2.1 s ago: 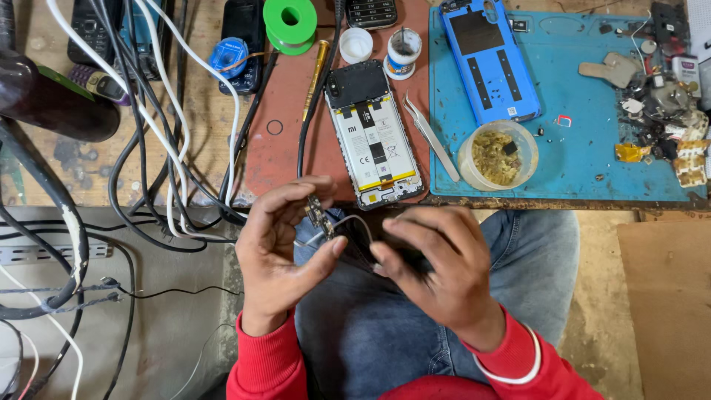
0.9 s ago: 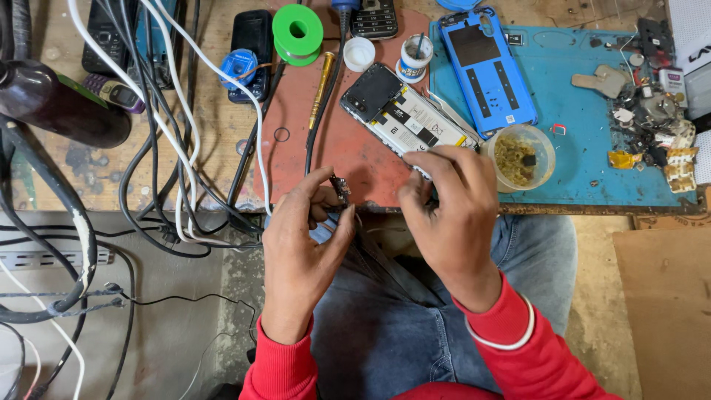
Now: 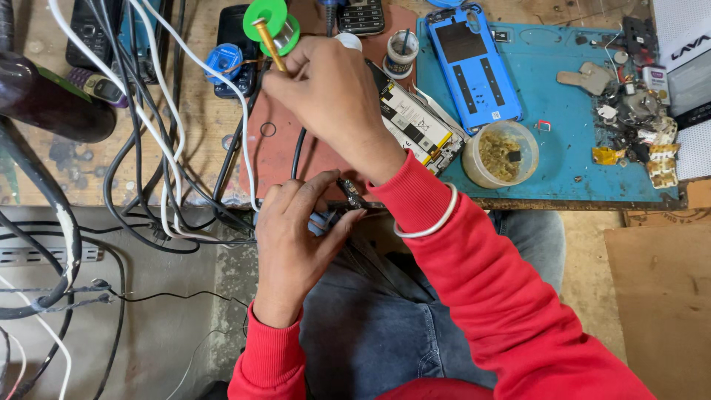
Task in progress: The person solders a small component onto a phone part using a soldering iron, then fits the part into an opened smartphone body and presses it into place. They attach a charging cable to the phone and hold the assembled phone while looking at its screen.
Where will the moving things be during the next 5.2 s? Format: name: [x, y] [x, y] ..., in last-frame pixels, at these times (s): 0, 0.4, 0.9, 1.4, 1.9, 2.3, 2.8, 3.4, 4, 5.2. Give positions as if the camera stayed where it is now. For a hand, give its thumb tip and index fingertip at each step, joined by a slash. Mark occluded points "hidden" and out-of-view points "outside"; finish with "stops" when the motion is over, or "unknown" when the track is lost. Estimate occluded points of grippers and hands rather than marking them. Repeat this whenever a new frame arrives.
gold screwdriver: [274, 53] [571, 132] [539, 142] [550, 140] [536, 139] [547, 137] [537, 135] [545, 192] [414, 234] [544, 175]
right hand: [270, 73]/[289, 73] [561, 126]/[544, 117] [524, 141]/[521, 137] [543, 137]/[532, 132] [525, 137]/[516, 131] [536, 134]/[526, 129] [525, 133]/[518, 131] [536, 190]/[539, 178] [407, 226]/[410, 216] [537, 163]/[543, 155]

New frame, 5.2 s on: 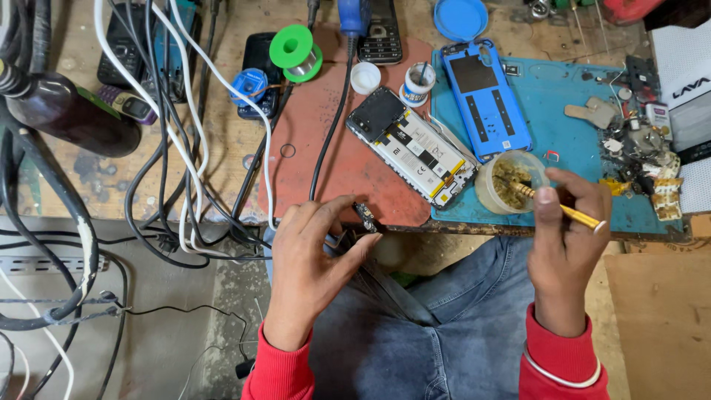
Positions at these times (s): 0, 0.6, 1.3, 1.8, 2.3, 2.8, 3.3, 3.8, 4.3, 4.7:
small black circuit board: [366, 217] [366, 216] [366, 219] [369, 223] [370, 228] [365, 218] [360, 208] [353, 208] stops
gold screwdriver: [555, 204] [604, 163] [608, 139] stops
clear plastic tub of flux: [510, 182] [566, 140] hidden hidden hidden [573, 120] stops
grey soldering iron: hidden hidden hidden hidden hidden [644, 279] [533, 278] [527, 299] [603, 251] [659, 172]
left hand: [374, 239]/[357, 195] [374, 241]/[361, 193] [374, 242]/[360, 197] [375, 247]/[357, 201] [379, 252]/[361, 205] [368, 385]/[376, 317] [361, 231]/[352, 187] [355, 232]/[345, 188] stops
right hand: [547, 192]/[552, 184] [582, 153]/[614, 147] [562, 109]/[580, 92] outside [439, 2]/outside [610, 287]/[645, 284] [539, 286]/[537, 254] [516, 298]/[516, 274] [589, 222]/[596, 198] [609, 154]/[617, 136]

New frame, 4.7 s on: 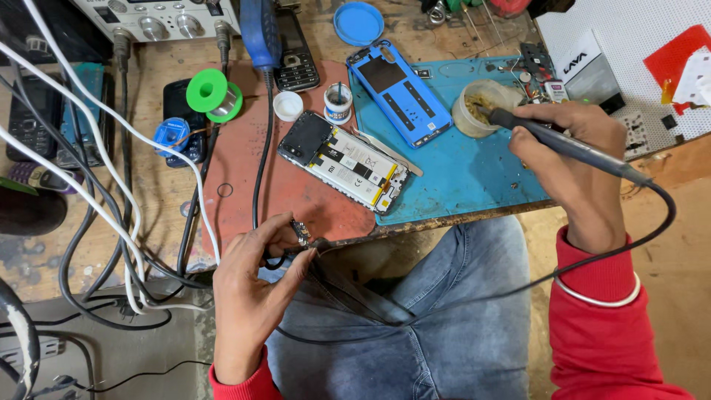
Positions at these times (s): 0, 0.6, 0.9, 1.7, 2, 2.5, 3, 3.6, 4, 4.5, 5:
grey soldering iron: [561, 142] [586, 139] [595, 176] [418, 293] [421, 298] [484, 265] [435, 275] [425, 279] stops
right hand: [518, 135]/[522, 117] [536, 132]/[533, 112] [606, 167]/[573, 160] [377, 266]/[378, 245] [379, 276]/[377, 251] [450, 254]/[432, 246] [393, 258]/[396, 233] [360, 258]/[359, 241] stops

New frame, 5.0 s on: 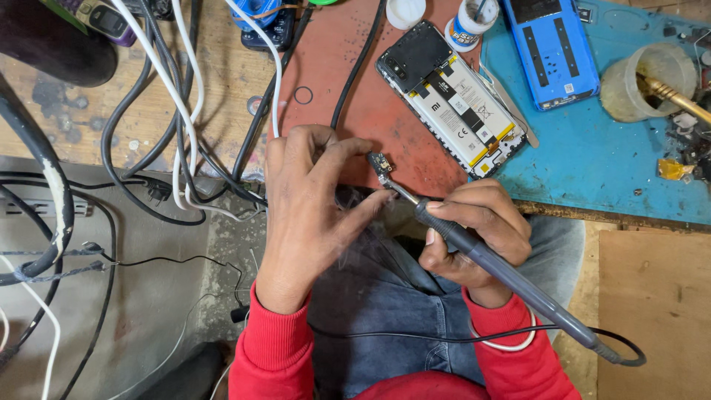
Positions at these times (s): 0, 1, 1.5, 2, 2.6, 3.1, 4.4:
small black circuit board: [381, 167] [379, 166] [379, 167] [380, 169] [390, 166] [390, 170] [400, 179]
grey soldering iron: [500, 270] [497, 271] [496, 272] [510, 253] [545, 246] [535, 257] [516, 258]
left hand: [385, 197]/[371, 143] [385, 197]/[370, 145] [384, 196]/[369, 144] [388, 198]/[367, 144] [380, 196]/[377, 148] [373, 191]/[371, 169] [374, 193]/[372, 174]
right hand: [427, 223]/[437, 203] [427, 222]/[435, 204] [427, 221]/[433, 203] [455, 221]/[467, 186] [441, 206]/[451, 183] [432, 210]/[442, 189] [423, 210]/[438, 189]

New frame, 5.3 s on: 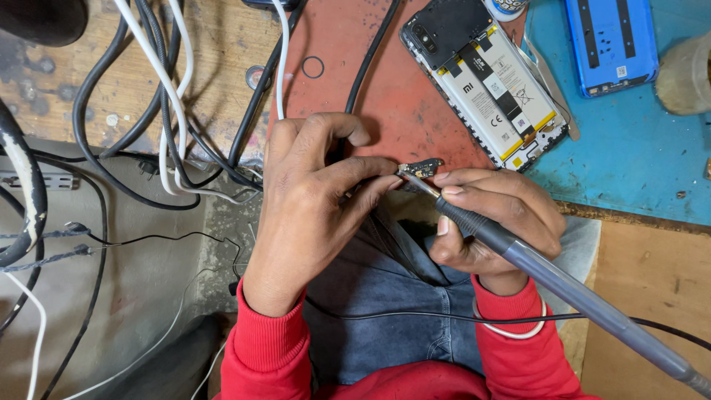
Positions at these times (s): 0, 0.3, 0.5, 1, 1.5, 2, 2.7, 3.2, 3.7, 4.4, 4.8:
small black circuit board: [420, 169] [419, 168] [419, 168] [419, 168] [419, 168] [420, 169] [419, 169] [418, 170] [420, 156] [418, 159] [406, 159]
grey soldering iron: [544, 271] [541, 271] [542, 271] [541, 271] [540, 271] [539, 271] [538, 274] [560, 269] [562, 267] [593, 257] [588, 265]
left hand: [388, 184]/[387, 164] [388, 184]/[387, 164] [389, 185]/[389, 164] [388, 185]/[387, 164] [388, 186]/[387, 165] [390, 187]/[387, 165] [391, 185]/[386, 165] [390, 184]/[385, 164] [410, 188]/[385, 153] [399, 186]/[439, 120] [405, 196]/[405, 122]
right hand: [444, 203]/[455, 185] [443, 202]/[452, 186] [444, 203]/[454, 186] [442, 201]/[454, 186] [444, 201]/[454, 187] [442, 206]/[452, 189] [439, 206]/[451, 190] [467, 213]/[488, 186] [475, 204]/[502, 185] [509, 208]/[527, 178] [485, 218]/[503, 178]

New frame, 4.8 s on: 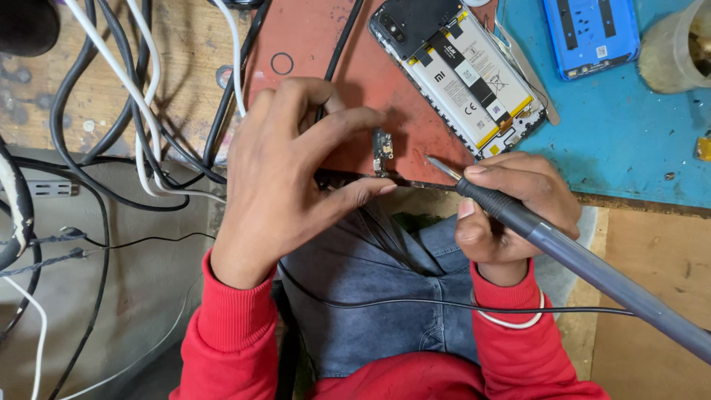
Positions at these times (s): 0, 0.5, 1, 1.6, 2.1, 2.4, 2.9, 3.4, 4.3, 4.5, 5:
grey soldering iron: [567, 251] [566, 250] [560, 247] [521, 274] [514, 274] stops
left hand: [385, 189]/[378, 114] [388, 189]/[360, 130] stops
right hand: [463, 207]/[483, 167] [462, 208]/[479, 173] [466, 208]/[486, 172] [428, 223]/[445, 194] [418, 223]/[435, 193] [421, 216]/[434, 191] [419, 218]/[435, 191] [419, 215]/[436, 190] [423, 213]/[435, 191] [419, 217]/[435, 193] [418, 221]/[435, 194]

